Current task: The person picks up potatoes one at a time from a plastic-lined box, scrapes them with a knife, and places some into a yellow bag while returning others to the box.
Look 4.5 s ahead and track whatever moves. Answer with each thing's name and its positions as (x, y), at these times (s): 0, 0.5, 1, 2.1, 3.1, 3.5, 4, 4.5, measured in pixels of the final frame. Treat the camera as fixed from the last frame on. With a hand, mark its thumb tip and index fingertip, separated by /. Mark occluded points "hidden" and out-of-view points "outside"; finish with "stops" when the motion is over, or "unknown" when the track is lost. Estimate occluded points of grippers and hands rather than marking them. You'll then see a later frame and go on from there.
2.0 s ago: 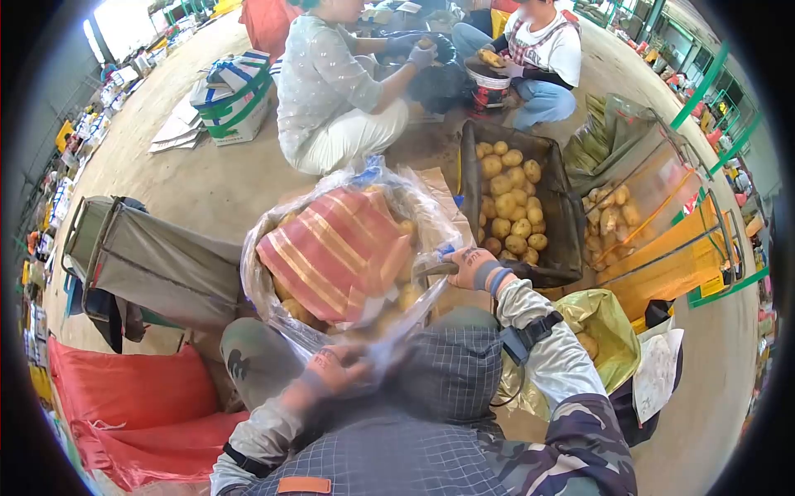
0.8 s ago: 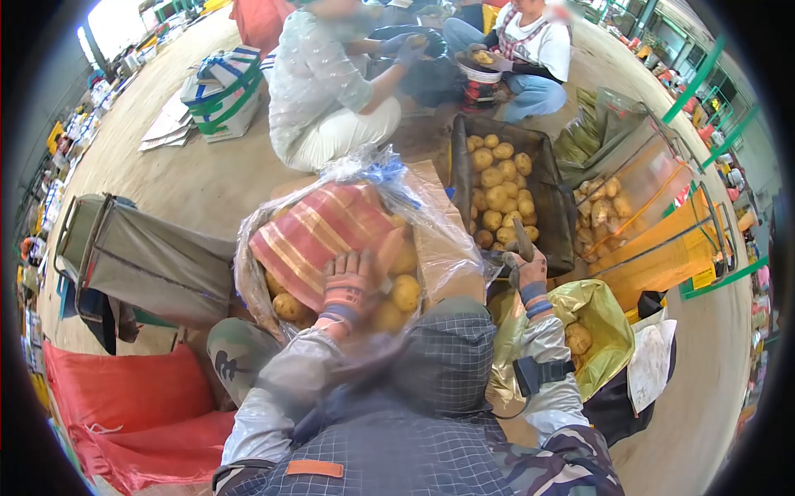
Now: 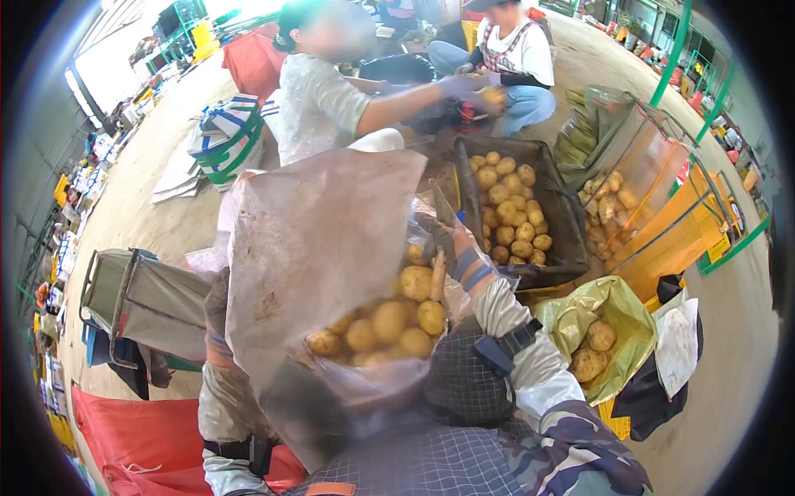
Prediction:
wooden-handled knife: (442, 236) (436, 268) (437, 210) (728, 396) (651, 332) (468, 278) (386, 280) (377, 276)
red-striped cover sheet with white underside: (317, 248) (326, 277) (360, 238) (739, 333) hidden hidden hidden hidden
smooth oval potato: hidden hidden hidden hidden (333, 265) (330, 263) (326, 283) (327, 291)
left hand: (226, 278)/(245, 258) (268, 283)/(283, 270) (277, 277)/(284, 264) (323, 300)/(319, 297) (331, 284)/(320, 255) (330, 283)/(314, 241) (322, 301)/(322, 266) (297, 287)/(334, 281)
right hand: (421, 225)/(424, 207) (407, 246)/(416, 242) (421, 224)/(433, 212) (720, 377)/(717, 383) (667, 300)/(670, 292) (455, 277)/(453, 248) (385, 286)/(385, 280) (389, 298)/(377, 275)

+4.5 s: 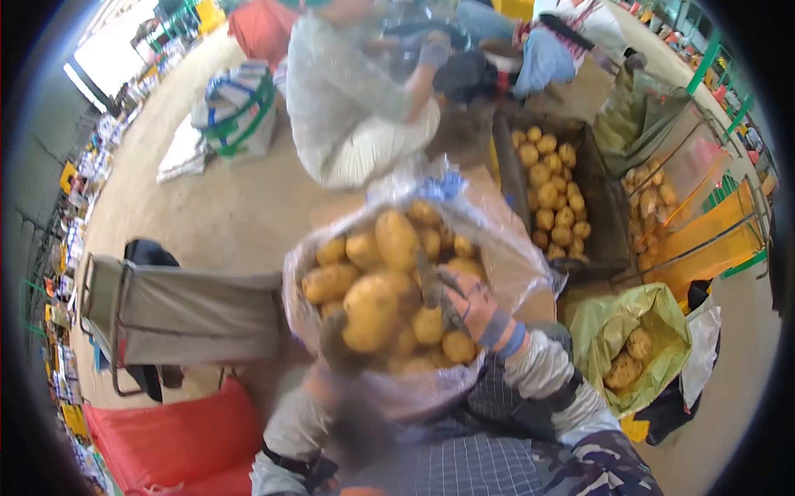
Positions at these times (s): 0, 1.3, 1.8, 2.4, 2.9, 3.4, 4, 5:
wooden-handled knife: (430, 285) (439, 272) (436, 282) (424, 306) (421, 315) (445, 281) (535, 319) (582, 274)
smooth oval potato: (371, 310) (403, 292) (408, 316) (394, 304) (388, 296) (410, 297) (526, 247) (570, 241)
left hand: (336, 311)/(378, 293) (390, 325)/(385, 268) (408, 347)/(407, 296) (393, 326)/(392, 285) (388, 317)/(384, 282) (389, 318)/(389, 275) (357, 303)/(383, 275) (358, 314)/(365, 305)
right hand: (444, 312)/(430, 284) (437, 281)/(422, 273) (449, 303)/(435, 285) (436, 313)/(428, 287) (428, 329)/(425, 307) (431, 285)/(419, 280) (564, 233)/(534, 245) (595, 231)/(590, 235)

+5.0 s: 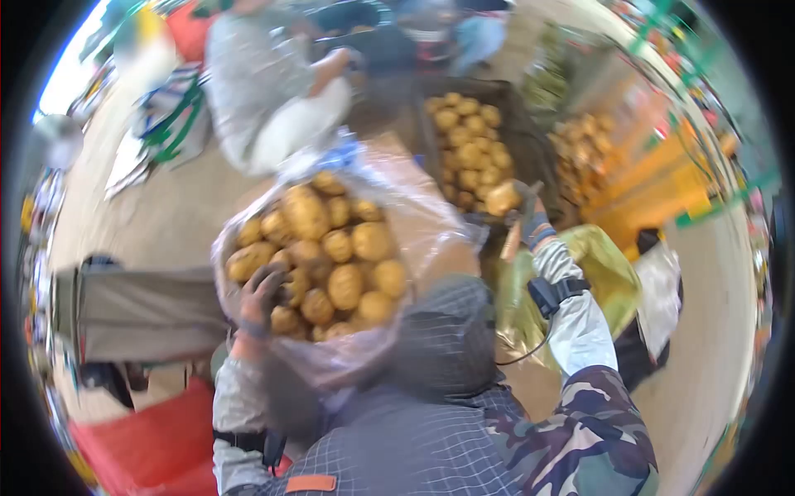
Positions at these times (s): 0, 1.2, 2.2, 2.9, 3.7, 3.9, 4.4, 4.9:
wooden-handled knife: (517, 231) (559, 225) (328, 273) (363, 292) (547, 304) (592, 369) (582, 384) (593, 358)
large oblong potato: (306, 212) (295, 199) (267, 266) (314, 237) (569, 207) (627, 304) (607, 330) (592, 303)
yellow plastic bag: (569, 291) (569, 291) (569, 291) (569, 291) (569, 291) (569, 291) (569, 291) (610, 304)
left hand: (275, 274)/(283, 266) (298, 209)/(298, 183) (230, 252)/(261, 231) (237, 240)/(274, 221) (272, 241)/(303, 227) (307, 227)/(328, 217) (565, 273)/(551, 250) (581, 274)/(584, 264)
right hand: (527, 186)/(522, 191) (570, 168)/(557, 164) (334, 280)/(329, 250) (341, 228)/(332, 234) (615, 215)/(582, 201) (649, 319)/(626, 303) (620, 342)/(610, 333) (604, 317)/(595, 304)

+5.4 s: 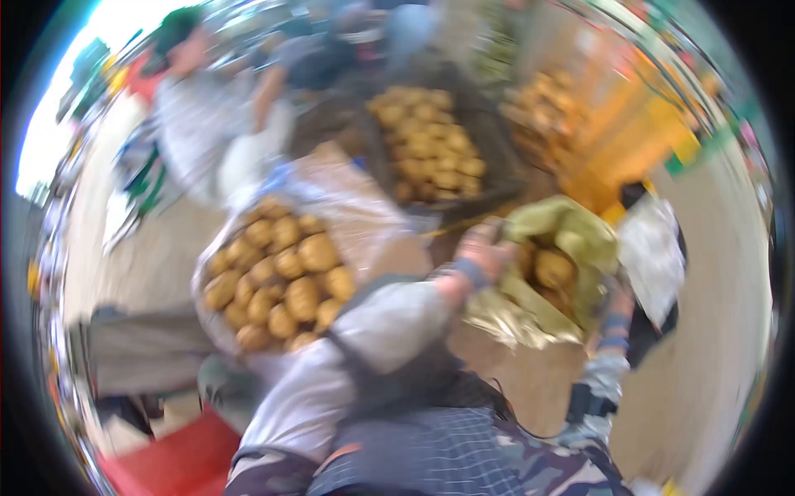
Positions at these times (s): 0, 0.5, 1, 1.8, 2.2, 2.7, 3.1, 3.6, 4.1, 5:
wooden-handled knife: (471, 313) (352, 283) (241, 247) (258, 242) (264, 274) (277, 273) (302, 294) (238, 267) (231, 224) (235, 230)
potato with dark blemishes: (243, 251) (243, 251) (246, 250) (234, 247) (184, 291) hidden (133, 460) (163, 306) (222, 220) (222, 225)
yellow plastic bag: (547, 270) (488, 269) stops
left hand: (515, 245)/(506, 228) (336, 211)/(333, 193) (243, 246)/(228, 236) (200, 235)/(216, 234) (163, 308)/(152, 291) unknown
right hand: (611, 274)/(613, 263) (476, 234)/(476, 212) (227, 267)/(233, 258) (244, 265)/(252, 251) (247, 269)/(250, 263) (271, 285)/(275, 282) (276, 287)/(282, 284) (232, 290)/(234, 266) (234, 238)/(239, 224) (241, 242)/(246, 229)

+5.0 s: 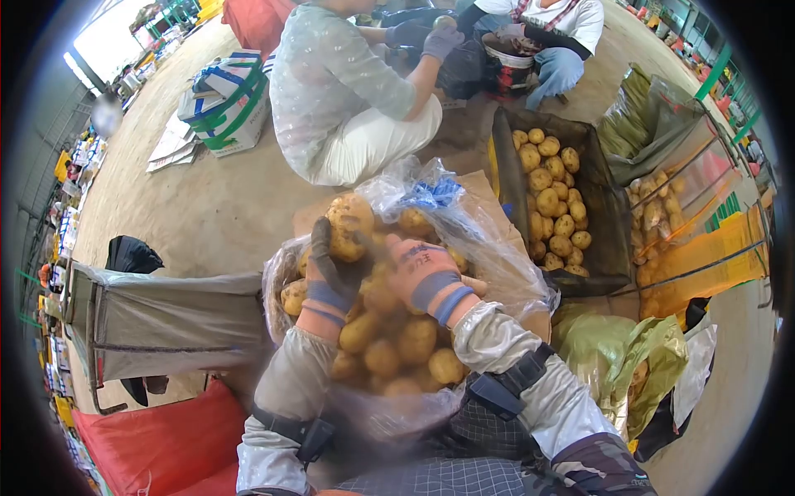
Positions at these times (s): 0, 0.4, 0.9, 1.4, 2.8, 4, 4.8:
wooden-handled knife: (383, 248) (386, 251) (402, 240) (397, 239) (392, 247) (388, 262) (496, 285)
left hand: (324, 218)/(346, 216) (320, 218)/(346, 217) (310, 218)/(348, 209) (314, 221)/(349, 212) (310, 227)/(339, 223) (324, 227)/(346, 224) (344, 223)/(366, 216)
right hand: (390, 269)/(396, 252) (392, 269)/(399, 250) (402, 255)/(413, 235) (402, 258)/(411, 231) (397, 267)/(406, 246) (390, 276)/(397, 259) (430, 282)/(433, 275)

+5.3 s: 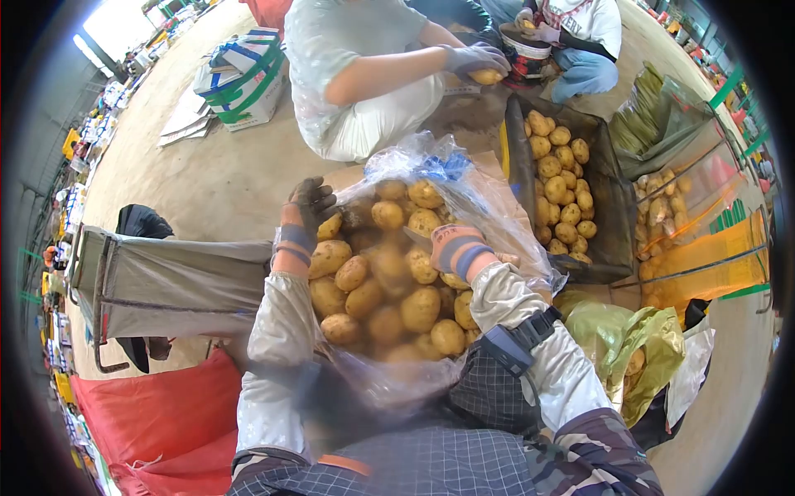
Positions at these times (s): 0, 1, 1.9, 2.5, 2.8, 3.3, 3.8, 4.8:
wooden-handled knife: (422, 241) (419, 213) (382, 256) (392, 282) (411, 262) (405, 258) (406, 262) hidden
brownish oval potato: (390, 267) (390, 267) (390, 267) (385, 257) (384, 249) (369, 250) (351, 268) hidden
left hand: (309, 178)/(320, 179) (334, 186)/(338, 186) (360, 263)/(351, 242) (391, 267)/(391, 242) (387, 256)/(381, 231) (360, 238)/(386, 244) (375, 281)/(366, 248) (149, 472)/(149, 468)
right hand: (440, 252)/(441, 245) (420, 216)/(410, 193) (374, 265)/(377, 252) (398, 297)/(400, 284) (409, 266)/(414, 258) (399, 269)/(386, 228) (399, 247)/(392, 236) (426, 269)/(430, 255)

